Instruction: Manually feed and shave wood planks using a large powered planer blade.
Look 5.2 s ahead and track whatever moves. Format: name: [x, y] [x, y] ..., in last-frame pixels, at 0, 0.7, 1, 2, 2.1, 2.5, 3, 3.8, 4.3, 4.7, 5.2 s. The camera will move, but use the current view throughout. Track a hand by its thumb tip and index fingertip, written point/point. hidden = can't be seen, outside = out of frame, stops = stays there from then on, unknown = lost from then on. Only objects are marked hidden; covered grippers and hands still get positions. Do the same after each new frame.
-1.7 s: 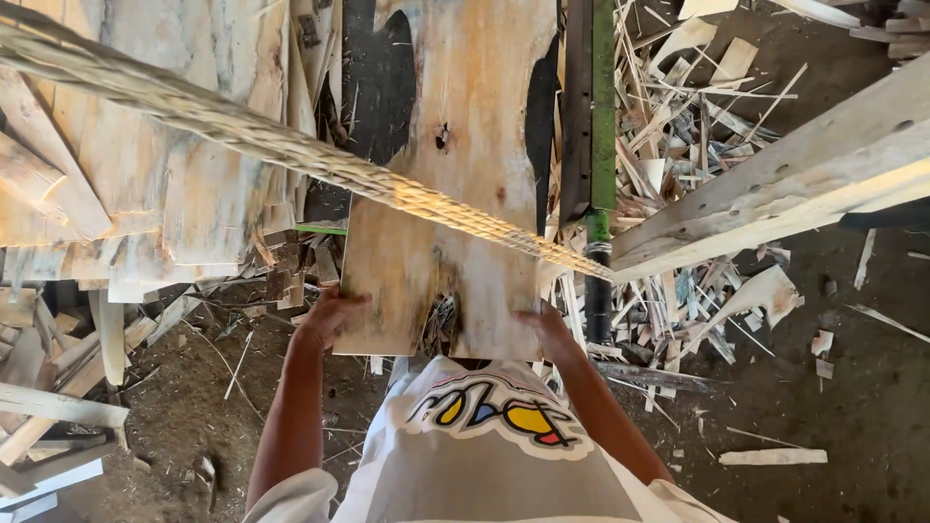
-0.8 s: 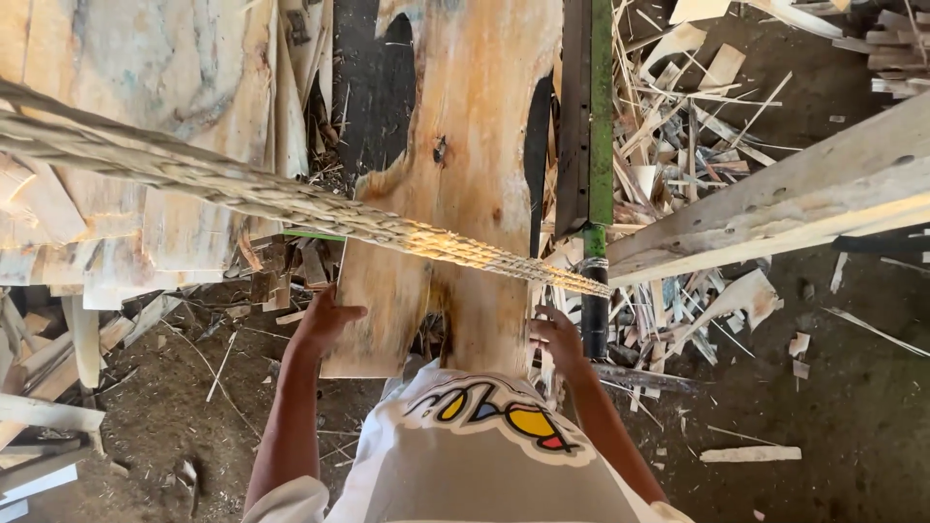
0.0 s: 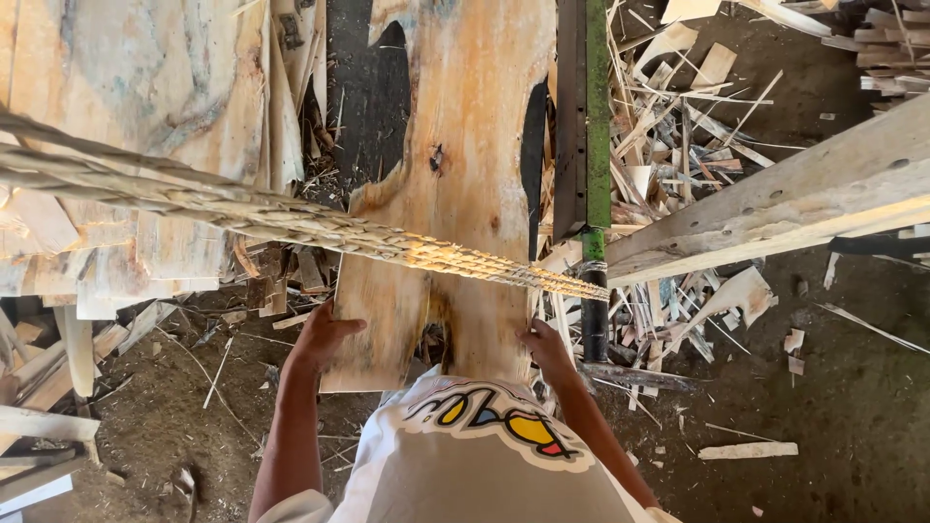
wide knotted wood veneer sheet: [459, 180] [463, 175] [472, 173] [475, 162] [474, 158] [470, 163] [456, 174] [468, 148] [465, 148] [471, 130] [486, 175]
green lever blade with black handle: [596, 145] [596, 145] [598, 144] [575, 159] [575, 152] [560, 159] [552, 165] [569, 166] [563, 178] [581, 150] [595, 132]
left hand: [365, 323]/[354, 299] [370, 324]/[369, 302] [380, 316]/[377, 292] [391, 291]/[377, 251] [390, 295]/[383, 269] [393, 277]/[382, 255] [393, 268]/[384, 252] [403, 213]/[392, 194] [405, 212]/[388, 193] [393, 216]/[385, 206] [404, 308]/[400, 283]
right hand: [518, 332]/[518, 330] [620, 296]/[586, 284] [576, 322]/[589, 286] [573, 331]/[581, 285] [577, 329]/[587, 279] [549, 321]/[562, 288] [540, 324]/[559, 299] [564, 324]/[578, 295] [539, 324]/[555, 307] [563, 309]/[568, 296] [569, 310]/[580, 286]

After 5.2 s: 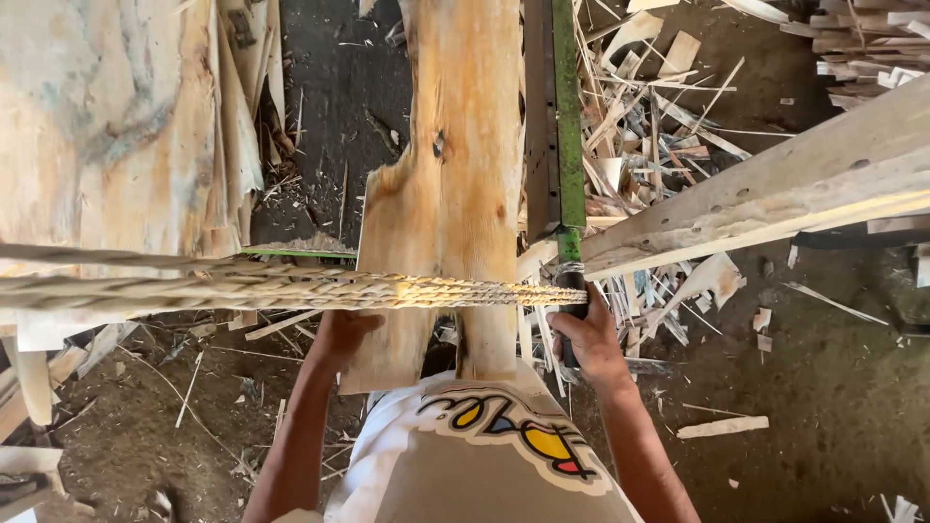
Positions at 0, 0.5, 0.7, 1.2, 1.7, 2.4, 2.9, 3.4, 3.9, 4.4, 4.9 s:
wide knotted wood veneer sheet: [459, 174] [466, 169] [473, 152] [451, 137] [448, 128] [439, 140] [441, 146] [441, 150] [440, 142] [450, 141] [448, 143]
green lever blade with black handle: [568, 134] [561, 137] [566, 133] [547, 129] [542, 126] [544, 148] [544, 146] [543, 152] stops
left hand: [383, 318]/[376, 292] [385, 298]/[386, 293] [389, 294]/[389, 288] [388, 282]/[386, 271] [382, 287]/[377, 274] [369, 260]/[358, 246] [368, 269]/[356, 251] [371, 271]/[355, 255] [365, 265]/[358, 251] [374, 266]/[365, 249] [372, 261]/[367, 248]
right hand: [552, 315]/[561, 288] [545, 318]/[552, 289] [541, 315]/[548, 286] [517, 309]/[534, 275] [516, 302]/[536, 265] [525, 318]/[556, 280] [529, 322]/[556, 284] [527, 321]/[558, 283] [525, 324]/[558, 286] stops

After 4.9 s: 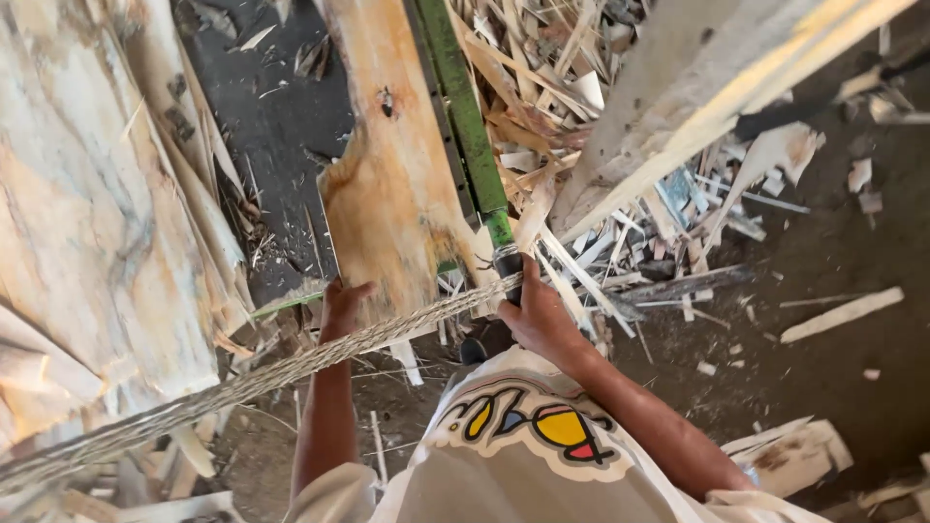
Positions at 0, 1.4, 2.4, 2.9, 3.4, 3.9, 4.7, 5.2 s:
wide knotted wood veneer sheet: [395, 148] [394, 154] [381, 166] [393, 168] [385, 152] [389, 145] stops
left hand: [373, 285]/[368, 274] [385, 260]/[378, 248] [382, 257]/[364, 247] [364, 283]/[312, 260] [437, 225]/[406, 196] [459, 227]/[411, 200] [461, 226]/[413, 200] [453, 228]/[410, 201]
right hand: [505, 304]/[528, 258] [514, 312]/[524, 273] [510, 307]/[518, 281] [540, 287]/[535, 271] [492, 232]/[486, 226] [462, 218]/[450, 218] [513, 267]/[514, 269] [541, 215]/[542, 191]

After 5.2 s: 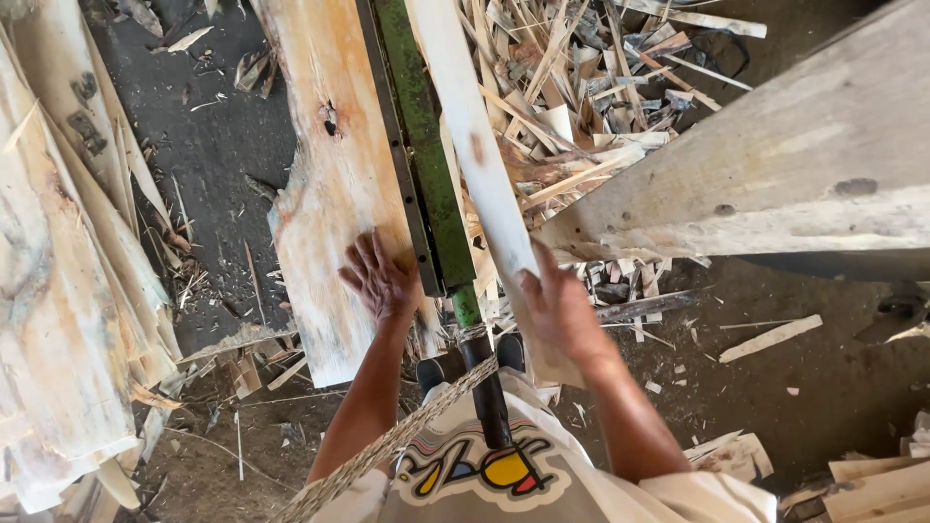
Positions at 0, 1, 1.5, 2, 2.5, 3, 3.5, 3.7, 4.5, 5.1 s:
pale wood strip with brown spot: [480, 157] [204, 190] stops
long tan wood strip: hidden hidden hidden hidden [478, 209] [514, 361] [527, 372] [510, 363] [482, 167] [495, 130]
left hand: [419, 259]/[371, 228] [430, 254]/[378, 224] [430, 256]/[378, 228] [432, 252]/[379, 223] [425, 246]/[377, 214] [414, 253]/[378, 221] [487, 314]/[475, 295] [485, 309]/[484, 298] [483, 396]/[489, 368] [336, 343]/[341, 346]
right hand: [521, 272]/[522, 242] [472, 202]/[475, 194] [458, 177]/[461, 174] [465, 167]/[467, 171] [497, 250]/[496, 240] [549, 399]/[545, 382] [580, 421]/[572, 408] [568, 415]/[559, 401] [542, 340]/[540, 349] [554, 334]/[547, 318]

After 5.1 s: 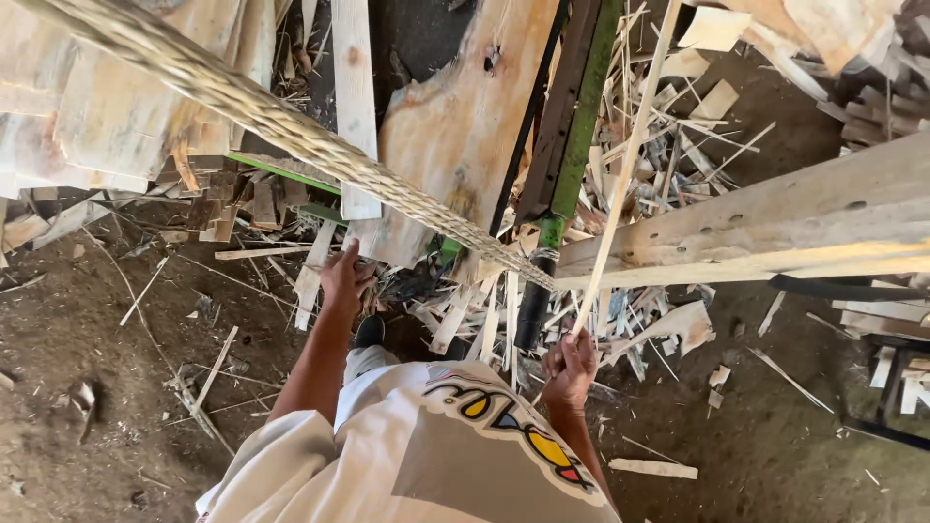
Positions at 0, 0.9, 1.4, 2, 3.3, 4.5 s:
green lever blade with black handle: [580, 131] [580, 131] [580, 131] [580, 131] [607, 176] [612, 150]
long tan wood strip: [634, 153] [603, 107] [327, 95] [126, 157] [409, 127] [450, 184]
left hand: [355, 243]/[349, 252] [287, 276]/[252, 299] [379, 108]/[394, 80] [134, 138]/[143, 113] [386, 109]/[383, 111] [440, 135]/[436, 121]
right hand: [568, 336]/[565, 323] [604, 297]/[603, 285] [565, 243]/[581, 228] [619, 235]/[635, 219] [551, 313]/[575, 285] [557, 291]/[559, 278]

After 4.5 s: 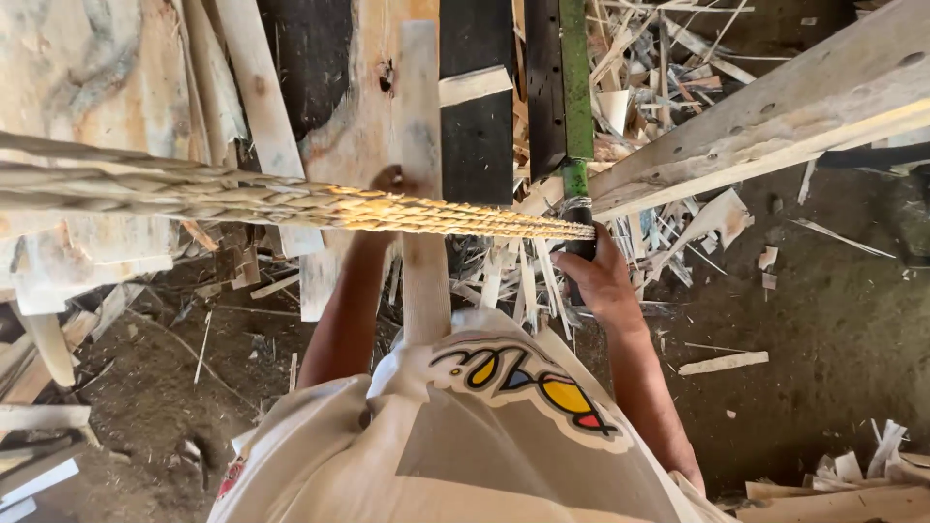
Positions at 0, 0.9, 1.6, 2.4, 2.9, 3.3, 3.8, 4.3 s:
green lever blade with black handle: [577, 99] [538, 96] [545, 127] [501, 123] [494, 135] [493, 129] stops
long tan wood strip: [421, 182] [446, 167] [456, 167] [486, 103] [488, 106] [492, 114] [469, 103] [364, 128]
left hand: [394, 136]/[386, 121] [438, 159]/[439, 144] [457, 272]/[446, 235] [476, 161]/[468, 122] [475, 159]/[472, 116] [477, 153]/[467, 114] [471, 167]/[453, 123] [402, 200]/[375, 178]
right hand: [560, 266]/[559, 253] [531, 281]/[538, 251] [532, 280]/[546, 244] [528, 283]/[541, 251] [526, 282]/[538, 252] [551, 285]/[560, 243] [520, 279]/[536, 255] [531, 286]/[560, 259]

